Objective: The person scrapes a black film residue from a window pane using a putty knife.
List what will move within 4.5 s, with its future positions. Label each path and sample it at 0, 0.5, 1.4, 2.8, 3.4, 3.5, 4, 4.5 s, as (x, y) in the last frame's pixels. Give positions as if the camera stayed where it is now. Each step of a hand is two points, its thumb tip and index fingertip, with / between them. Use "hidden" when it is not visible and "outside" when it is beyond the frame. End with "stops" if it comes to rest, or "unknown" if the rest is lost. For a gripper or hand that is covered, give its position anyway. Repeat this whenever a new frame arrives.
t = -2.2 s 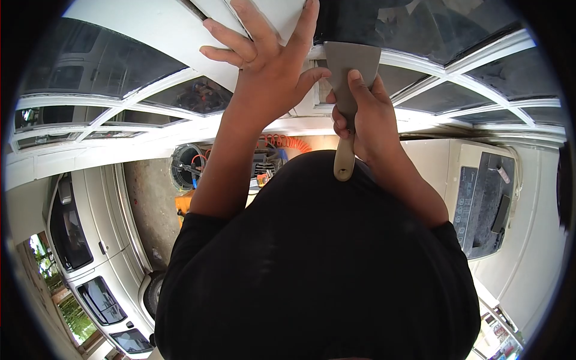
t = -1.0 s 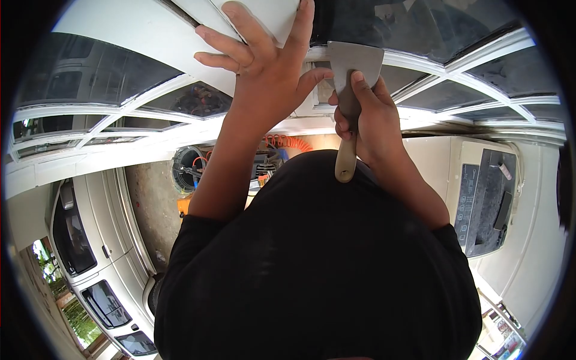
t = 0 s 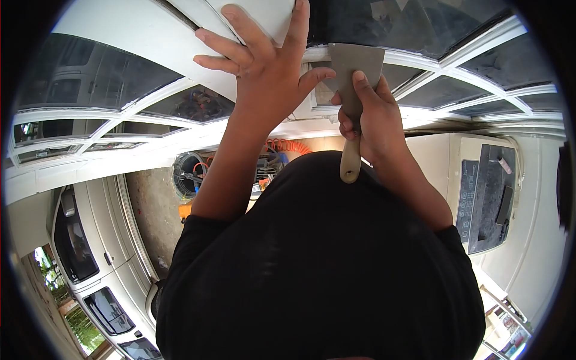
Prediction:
putty knife with wooden handle: (353, 103) (353, 104) (353, 104) (371, 188) (398, 219) (398, 223) (408, 194) (406, 199)
left hand: (329, 76)/(290, 14) (328, 73)/(289, 13) (328, 73)/(288, 13) (225, 184)/(226, 179) (381, 226)/(375, 223) (381, 230)/(373, 231) (356, 212)/(355, 179) (359, 114)/(368, 53)
right hand: (358, 73)/(350, 78) (358, 73)/(349, 77) (358, 72)/(349, 77) (359, 182)/(362, 182) (393, 229)/(386, 215) (394, 233)/(387, 218) (402, 204)/(402, 197) (401, 210)/(404, 201)

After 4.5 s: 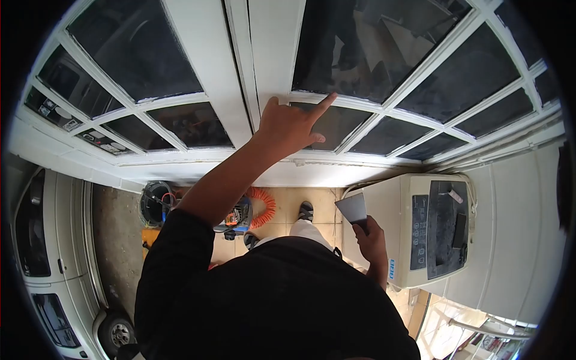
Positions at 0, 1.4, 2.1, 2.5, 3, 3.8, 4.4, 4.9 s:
putty knife with wooden handle: (359, 219) (306, 148) (314, 143) (318, 136) stops
left hand: (321, 141)/(331, 97) (291, 141)/(290, 152) (289, 102)/(292, 86) (299, 107)/(306, 100) (301, 109)/(309, 95) stops
right hand: (355, 227)/(358, 222) (305, 138)/(295, 144) (320, 115)/(303, 118) (323, 109)/(306, 113) stops

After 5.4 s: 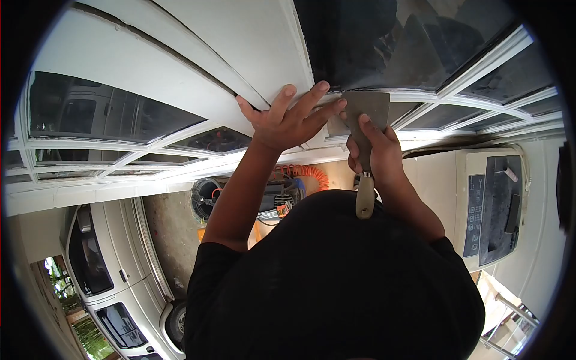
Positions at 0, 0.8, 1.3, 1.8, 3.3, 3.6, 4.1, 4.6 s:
putty knife with wooden handle: (364, 146) (366, 145) (367, 145) (367, 146) (373, 145) (375, 145) stops
left hand: (336, 112)/(342, 96) (336, 111)/(343, 96) (336, 112)/(345, 98) (336, 111)/(343, 98) (326, 105)/(339, 99) (329, 110)/(338, 98) (324, 106)/(334, 100) (323, 105)/(333, 98)
right hand: (363, 114)/(348, 121) (364, 114)/(348, 120) (366, 112)/(349, 116) (365, 113)/(349, 118) (372, 111)/(352, 117) (375, 110)/(355, 116) (378, 111)/(357, 116) (381, 111)/(359, 114)

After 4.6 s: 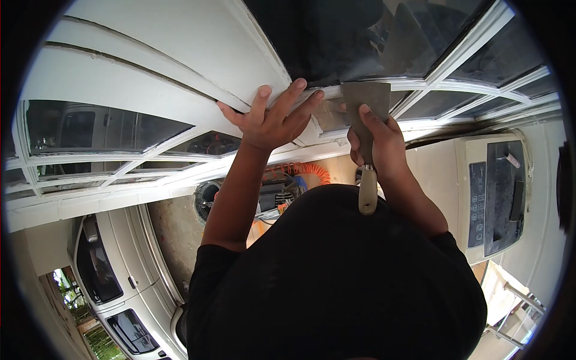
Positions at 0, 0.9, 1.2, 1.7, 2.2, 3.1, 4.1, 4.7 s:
putty knife with wooden handle: (365, 138) (351, 140) (346, 140) (342, 140) stops
left hand: (307, 102)/(316, 94) (307, 104)/(301, 104) (314, 103)/(311, 97) (318, 110)/(319, 93) (307, 103)/(307, 104) stops
right hand: (365, 103)/(344, 107) (345, 106)/(329, 116) (340, 105)/(331, 115) (336, 108)/(323, 118) (332, 109)/(328, 119) (335, 107)/(325, 121) (337, 109)/(323, 117) (336, 109)/(328, 121)

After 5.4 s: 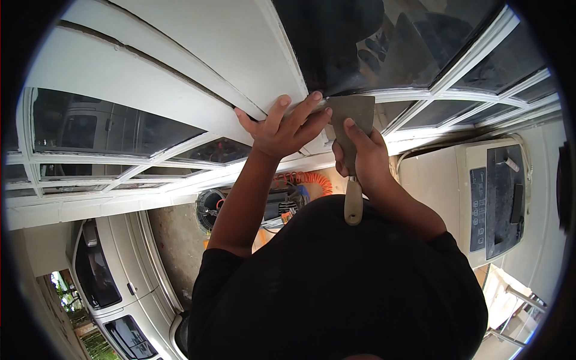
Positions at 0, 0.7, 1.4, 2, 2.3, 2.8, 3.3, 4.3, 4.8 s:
putty knife with wooden handle: (350, 150) (352, 150) (351, 151) (344, 150) (346, 147) (347, 148) (343, 146) (364, 146) (355, 147)
left hand: (322, 112)/(320, 111) (323, 112)/(323, 109) (321, 111)/(321, 110) (316, 112)/(314, 117) (318, 112)/(314, 118) (320, 115)/(308, 125) (318, 116)/(309, 125) (320, 114)/(311, 119) (328, 117)/(335, 107)
right hand: (347, 118)/(339, 131) (349, 118)/(336, 128) (346, 119)/(334, 126) (336, 117)/(332, 130) (342, 117)/(332, 131) (344, 116)/(325, 123) (338, 114)/(325, 125) (363, 113)/(344, 119) (350, 117)/(340, 130)

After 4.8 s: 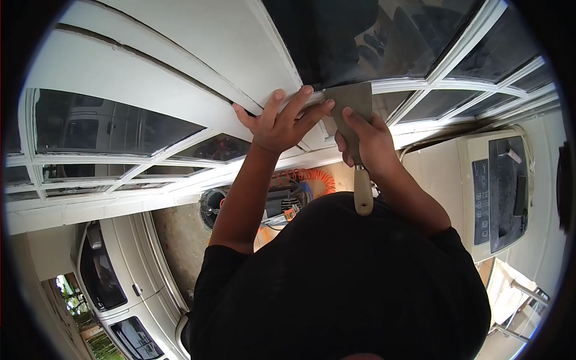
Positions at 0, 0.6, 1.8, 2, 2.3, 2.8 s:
putty knife with wooden handle: (353, 139) (351, 140) (390, 185) (381, 178) (377, 181) (360, 135)
left hand: (325, 110)/(331, 99) (325, 109)/(331, 98) (297, 213)/(291, 220) (294, 213)/(290, 213) (291, 242)/(290, 239) (284, 228)/(281, 228)
right hand: (346, 108)/(337, 122) (348, 109)/(337, 120) (379, 181)/(382, 179) (369, 176)/(372, 172) (366, 180)/(368, 171) (347, 118)/(336, 125)

